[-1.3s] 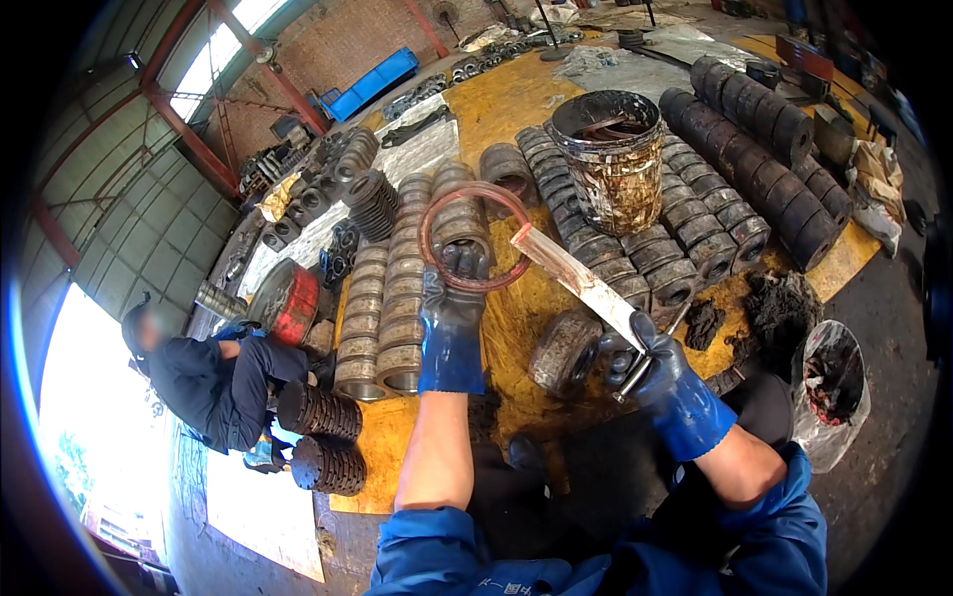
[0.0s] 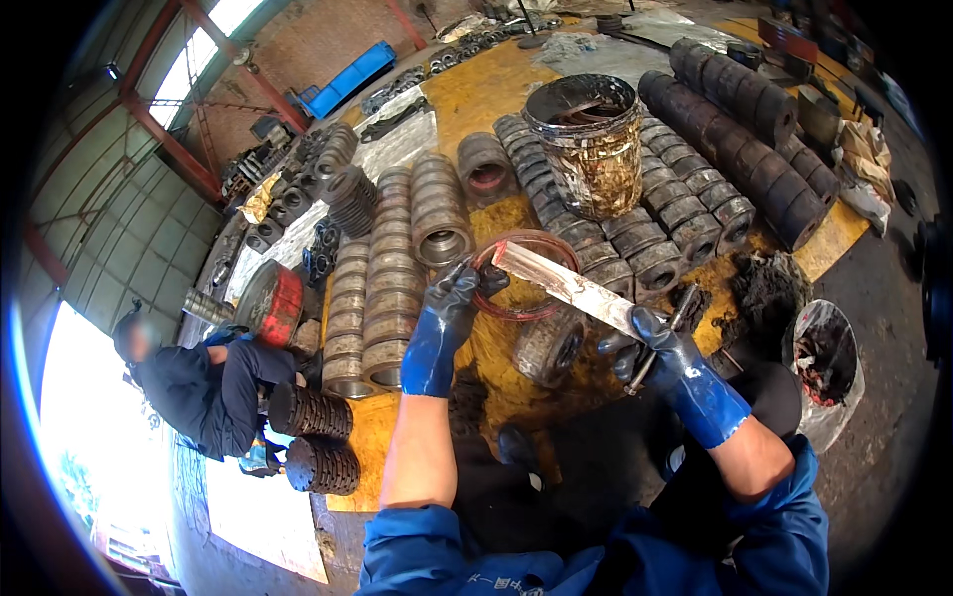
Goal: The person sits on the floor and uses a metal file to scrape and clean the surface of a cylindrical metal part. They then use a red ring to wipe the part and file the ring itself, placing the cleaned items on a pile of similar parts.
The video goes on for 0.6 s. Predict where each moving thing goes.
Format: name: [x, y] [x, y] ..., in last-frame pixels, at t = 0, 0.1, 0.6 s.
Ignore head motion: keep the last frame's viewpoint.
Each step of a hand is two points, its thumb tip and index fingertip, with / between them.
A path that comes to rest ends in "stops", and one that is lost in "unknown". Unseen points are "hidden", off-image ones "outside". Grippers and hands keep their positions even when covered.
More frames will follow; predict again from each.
red ring: [523, 274] [524, 276] [498, 253]
flat metal file with bent handle: [573, 289] [574, 291] [600, 251]
left hand: [469, 269]/[479, 255] [473, 269]/[484, 256] [451, 257]/[461, 247]
right hand: [642, 308]/[613, 316] [643, 309]/[613, 318] [677, 282]/[648, 284]

